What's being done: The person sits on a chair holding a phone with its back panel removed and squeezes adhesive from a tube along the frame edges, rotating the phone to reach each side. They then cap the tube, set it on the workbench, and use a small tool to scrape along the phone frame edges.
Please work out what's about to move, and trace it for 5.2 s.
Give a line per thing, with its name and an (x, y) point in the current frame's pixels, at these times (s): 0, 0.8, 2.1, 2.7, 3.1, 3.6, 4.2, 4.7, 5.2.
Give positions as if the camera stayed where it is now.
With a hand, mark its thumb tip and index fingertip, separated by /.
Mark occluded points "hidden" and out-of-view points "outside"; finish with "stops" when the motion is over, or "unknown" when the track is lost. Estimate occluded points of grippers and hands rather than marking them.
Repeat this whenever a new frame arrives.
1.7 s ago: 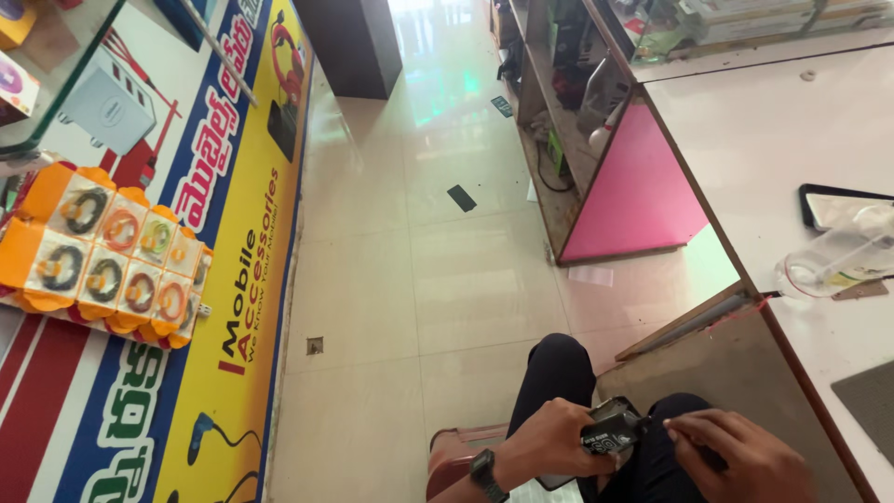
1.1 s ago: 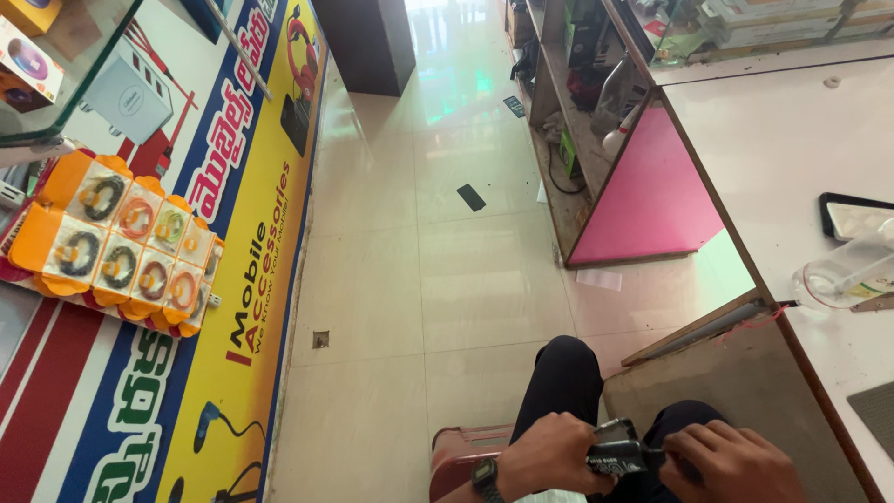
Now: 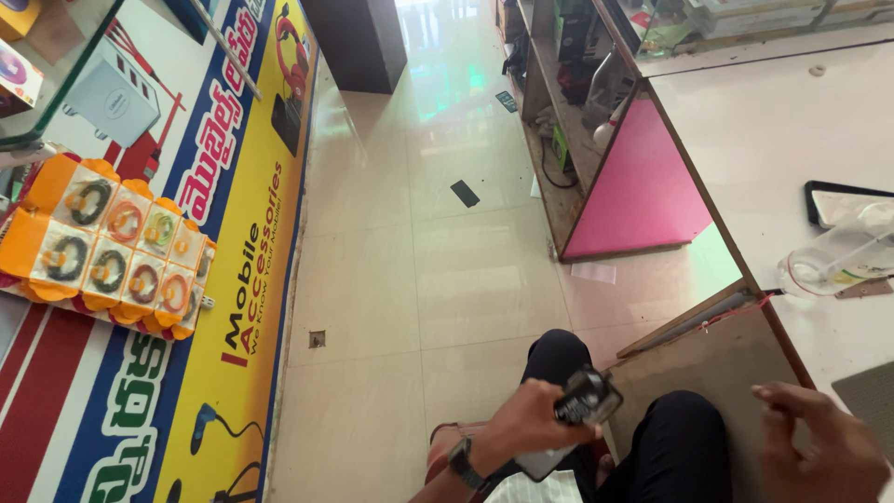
opened phone frame: (562, 435) (582, 384) (566, 397) (517, 414) (501, 426) (484, 441) (499, 441) (524, 441) (543, 451)
black adhesive tube: (578, 401) (558, 355) (697, 438) (624, 440) (620, 456) (696, 466) (675, 464) (642, 440) (623, 458)
left hand: (594, 433)/(568, 425) (598, 376)/(567, 390) (529, 357)/(529, 320) (458, 378)/(519, 345) (439, 375)/(508, 348) (435, 378)/(486, 350) (451, 377)/(503, 355) (485, 375)/(532, 368) (493, 386)/(557, 367)
right hand: (772, 395)/(771, 391) (637, 390)/(640, 373) (671, 450)/(685, 406) (601, 456)/(634, 419) (612, 479)/(648, 439) (733, 465)/(675, 436) (733, 473)/(690, 445) (721, 459)/(660, 422) (694, 495)/(641, 441)

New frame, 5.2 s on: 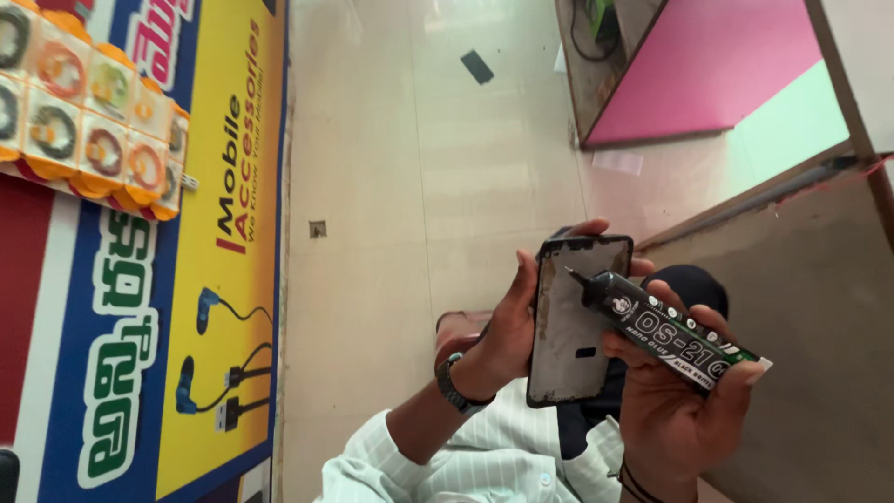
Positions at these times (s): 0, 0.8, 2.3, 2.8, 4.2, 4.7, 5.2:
opened phone frame: (576, 323) (566, 336) (591, 376) (594, 376) (594, 373) (598, 374) (597, 385)
black adhesive tube: (670, 333) (723, 384) (720, 389) (719, 388) (722, 383) (725, 385) (736, 402)
left hand: (518, 248)/(600, 228) (508, 239)/(593, 241) (548, 291)/(618, 292) (550, 293)/(618, 292) (551, 290)/(620, 292) (554, 294)/(622, 294) (560, 290)/(630, 305)
right hand: (759, 373)/(696, 314) (822, 436)/(749, 375) (808, 444)/(749, 380) (811, 443)/(746, 380) (800, 429)/(745, 381) (806, 438)/(752, 381) (832, 465)/(768, 404)

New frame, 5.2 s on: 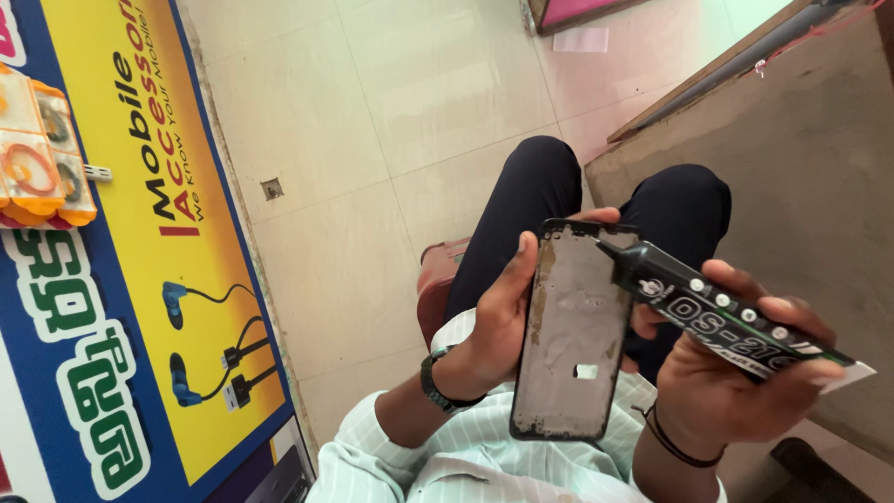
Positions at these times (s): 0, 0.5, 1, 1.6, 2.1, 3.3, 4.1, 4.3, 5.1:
opened phone frame: (574, 330) (595, 353) (597, 350) (600, 349) (602, 349) (607, 353) (608, 351) stops
black adhesive tube: (729, 316) (742, 341) (737, 340) (742, 339) (741, 339) (731, 340) (742, 342) stops
left hand: (519, 229)/(602, 231) (560, 244)/(639, 261) (559, 249)/(634, 260) (558, 247)/(637, 257) (559, 248)/(637, 258) (568, 254)/(642, 266) (568, 251)/(645, 261) stops
right hand: (838, 370)/(765, 312) (823, 396)/(773, 346) (808, 389)/(766, 341) (816, 393)/(772, 344) (822, 395)/(778, 340) (812, 396)/(770, 340) (829, 395)/(784, 339) (821, 396)/(779, 342) (818, 388)/(783, 334)

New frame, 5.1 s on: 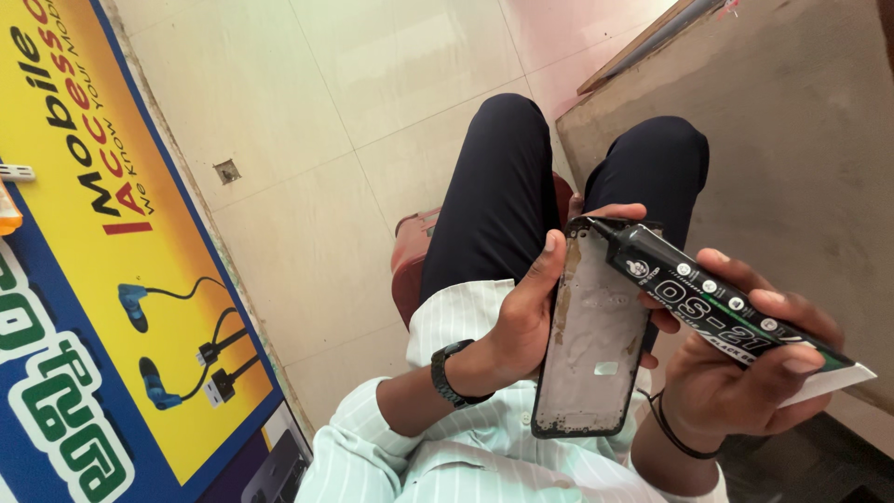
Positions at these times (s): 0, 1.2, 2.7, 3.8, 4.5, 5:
opened phone frame: (594, 330) (593, 332) (598, 315) (590, 259) (627, 214) (632, 211)
black adhesive tube: (721, 306) (709, 307) (716, 301) (759, 205) (814, 129) (810, 128)
left hand: (547, 228)/(626, 230) (544, 230)/(622, 235) (528, 207)/(627, 206) (527, 130)/(631, 138) (553, 81)/(667, 76) (552, 80)/(672, 72)
right hand: (804, 354)/(765, 297) (795, 358)/(748, 299) (827, 360)/(767, 305) (863, 229)/(791, 202) outside/(868, 102) outside/(868, 108)

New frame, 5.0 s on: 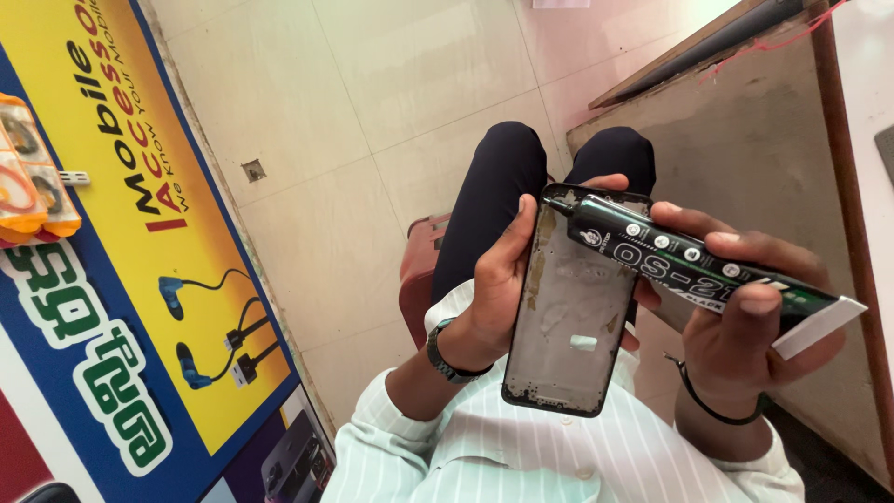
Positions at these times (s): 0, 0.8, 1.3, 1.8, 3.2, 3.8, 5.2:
opened phone frame: (573, 300) (576, 303) (584, 291) (589, 275) (583, 225) (567, 241) (554, 250)
black adhesive tube: (696, 264) (693, 268) (696, 267) (698, 266) (687, 272) (668, 284) (651, 296)
left hand: (519, 189)/(610, 195) (522, 189)/(612, 194) (525, 183)/(614, 189) (521, 168)/(615, 168) (464, 129)/(599, 108) (452, 144)/(581, 126) (440, 157)/(565, 140)
right hand: (768, 297)/(740, 252) (763, 295)/(737, 244) (765, 290)/(722, 248) (767, 287)/(716, 248) (756, 301)/(706, 265) (743, 307)/(695, 268) (723, 322)/(678, 281)

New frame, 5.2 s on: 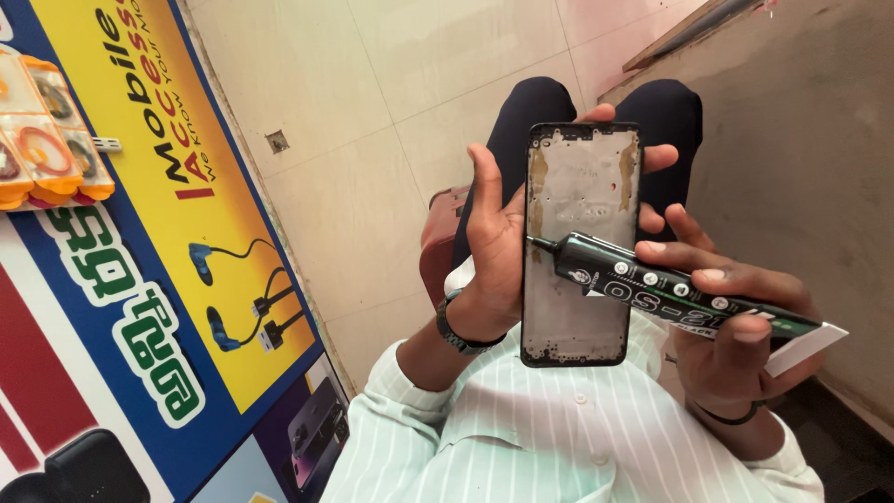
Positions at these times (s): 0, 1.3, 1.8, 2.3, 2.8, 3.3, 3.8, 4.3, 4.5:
opened phone frame: (580, 243) (568, 235) (569, 240) (569, 244) (570, 246) (569, 248) (561, 249) (549, 246) (543, 243)
black adhesive tube: (680, 296) (669, 302) (673, 301) (674, 309) (674, 315) (673, 318) (661, 322) (652, 337) (645, 344)
left hand: (466, 141)/(600, 127) (452, 135)/(586, 120) (448, 139)/(585, 121) (450, 144)/(585, 131) (454, 149)/(586, 133) (453, 148)/(585, 135) (448, 149)/(578, 135) (429, 150)/(559, 129) (425, 149)/(554, 129)
right hand: (757, 329)/(710, 282) (753, 337)/(694, 291) (792, 345)/(699, 294) (749, 345)/(702, 293) (748, 349)/(701, 303) (748, 353)/(702, 307) (742, 359)/(690, 307) (800, 386)/(680, 326) (763, 383)/(676, 331)

